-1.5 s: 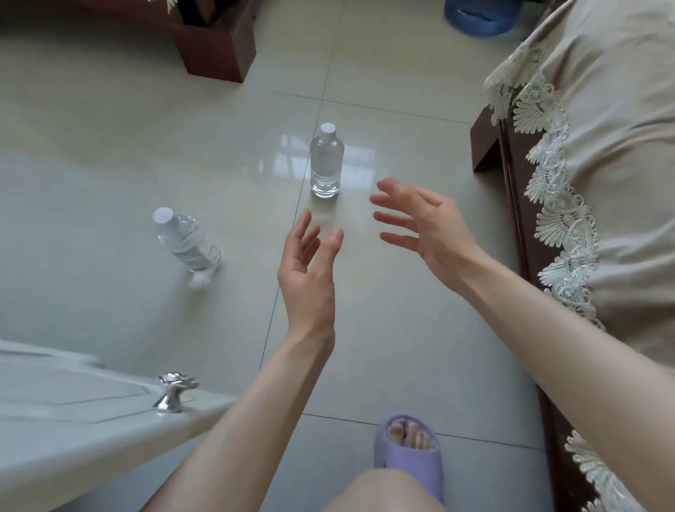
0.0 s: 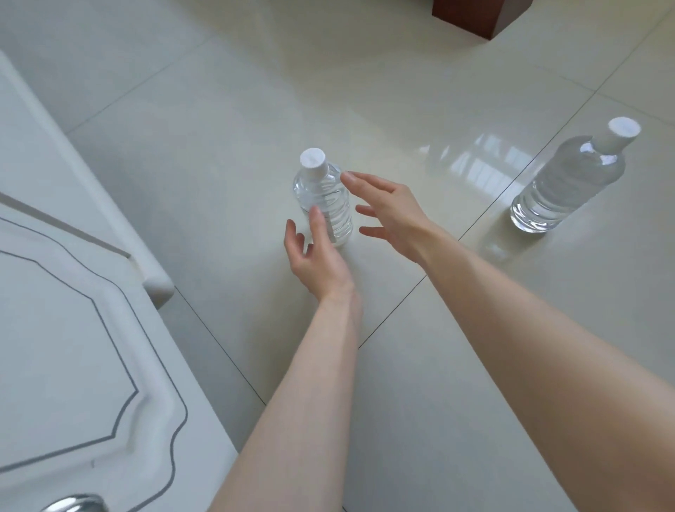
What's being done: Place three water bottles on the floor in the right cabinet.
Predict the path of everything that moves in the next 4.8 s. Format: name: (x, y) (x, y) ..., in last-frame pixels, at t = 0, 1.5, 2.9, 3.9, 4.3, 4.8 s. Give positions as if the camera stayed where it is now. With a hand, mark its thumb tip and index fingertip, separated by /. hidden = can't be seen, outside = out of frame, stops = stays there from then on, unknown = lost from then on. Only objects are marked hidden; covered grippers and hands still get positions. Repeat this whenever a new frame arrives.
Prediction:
clear water bottle with white cap: (324, 201) outside hidden outside outside outside
left hand: (317, 206)/(294, 216) (603, 365)/(583, 344) outside outside outside outside
right hand: (339, 175)/(341, 174) outside/(641, 342) outside outside outside outside

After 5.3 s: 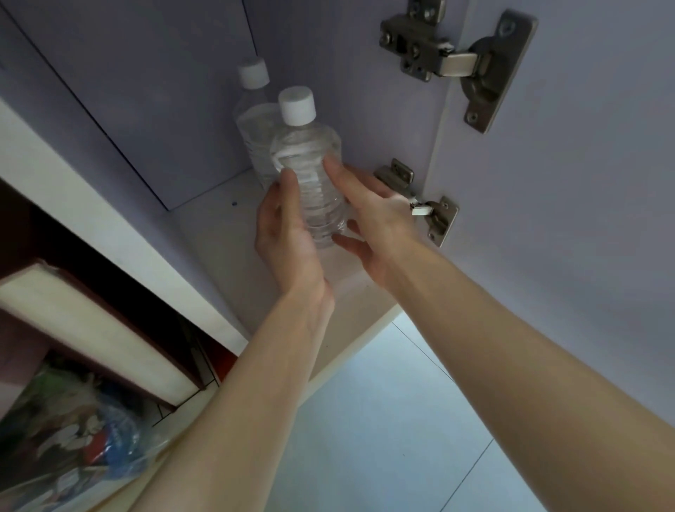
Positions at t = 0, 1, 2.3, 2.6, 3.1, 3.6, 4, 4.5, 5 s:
clear water bottle with white cap: (310, 174) (282, 149) (290, 168) stops
left hand: (294, 174)/(300, 178) (280, 168)/(275, 173) outside/(568, 436) outside outside outside outside outside outside
right hand: (324, 162)/(331, 169) (296, 156)/(301, 164) outside/(658, 461) outside outside outside outside outside outside

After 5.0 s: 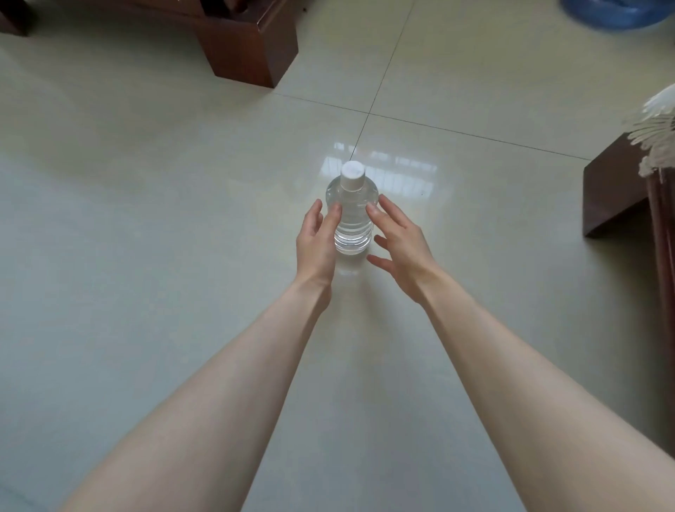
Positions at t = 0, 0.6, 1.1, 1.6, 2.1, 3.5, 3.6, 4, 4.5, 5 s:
clear water bottle with white cap: (352, 209) (367, 229) (450, 333) hidden hidden hidden hidden hidden outside outside
left hand: (340, 204)/(322, 201) (355, 219)/(349, 213) (446, 333)/(426, 312) unknown
right hand: (365, 206)/(375, 196) (379, 220)/(378, 203) (498, 345)/(488, 277) unknown

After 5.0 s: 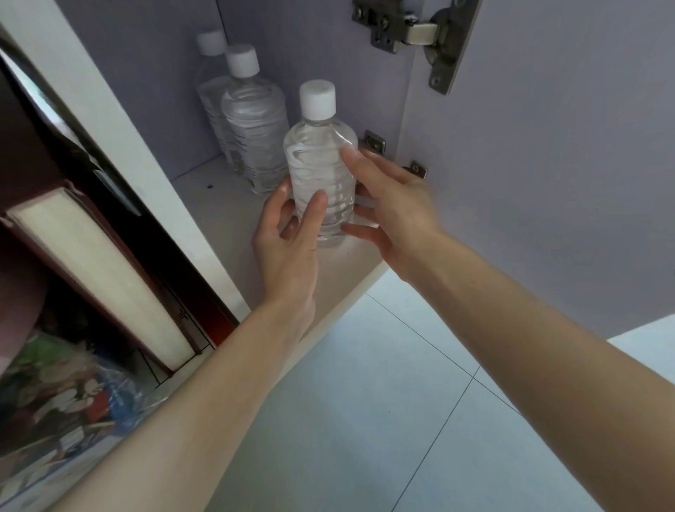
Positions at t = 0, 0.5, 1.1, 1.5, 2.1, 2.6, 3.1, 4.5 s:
clear water bottle with white cap: (321, 170) (305, 153) (298, 141) (301, 117) hidden hidden hidden hidden
left hand: (323, 194)/(305, 175) (304, 176)/(288, 163) (297, 164)/(280, 151) (318, 194)/(304, 191) unknown
right hand: (340, 146)/(346, 151) (314, 132)/(331, 142) (304, 121)/(325, 133) (354, 149)/(354, 159) unknown

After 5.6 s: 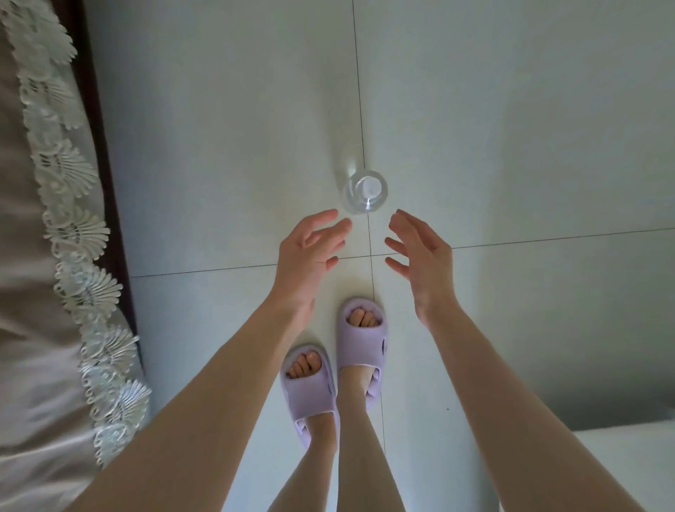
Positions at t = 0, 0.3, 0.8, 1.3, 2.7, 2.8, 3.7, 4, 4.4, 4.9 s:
clear water bottle with white cap: (365, 191) (365, 191) (363, 192) (424, 171) hidden hidden outside outside outside outside
left hand: (347, 223)/(341, 210) (352, 196)/(339, 185) (366, 188)/(353, 177) (459, 147)/(412, 119) unknown
right hand: (393, 216)/(395, 210) (383, 186)/(390, 179) (371, 180)/(376, 176) (466, 157)/(456, 143) unknown

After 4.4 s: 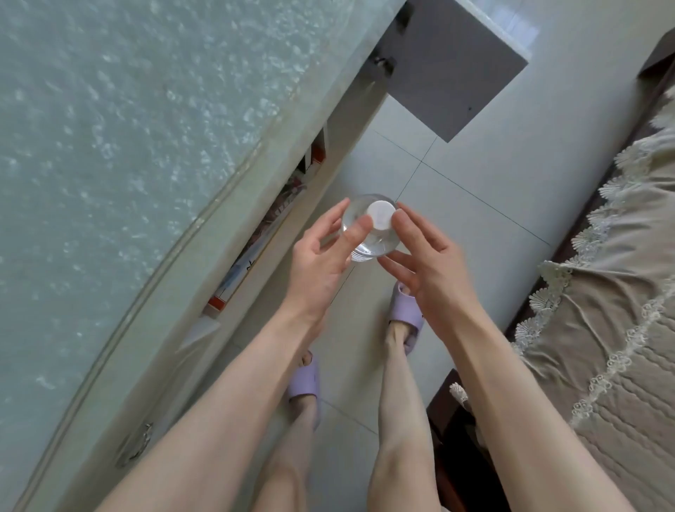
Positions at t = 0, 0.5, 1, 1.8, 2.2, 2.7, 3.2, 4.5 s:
clear water bottle with white cap: (370, 226) (423, 114) (377, 115) (358, 93) (356, 96) (350, 94) (331, 88) (328, 89)
left hand: (375, 221)/(357, 198) (422, 111)/(397, 111) (370, 108)/(363, 103) (354, 93)/(336, 73) (358, 107)/(335, 98) (345, 99)/(332, 94) (322, 95)/(313, 93) (384, 116)/(366, 106)
right hand: (395, 215)/(390, 203) (426, 112)/(420, 116) (382, 101)/(377, 105) (362, 63)/(357, 71) (368, 87)/(360, 85) (359, 81)/(351, 84) (337, 75)/(332, 81) (405, 104)/(398, 103)

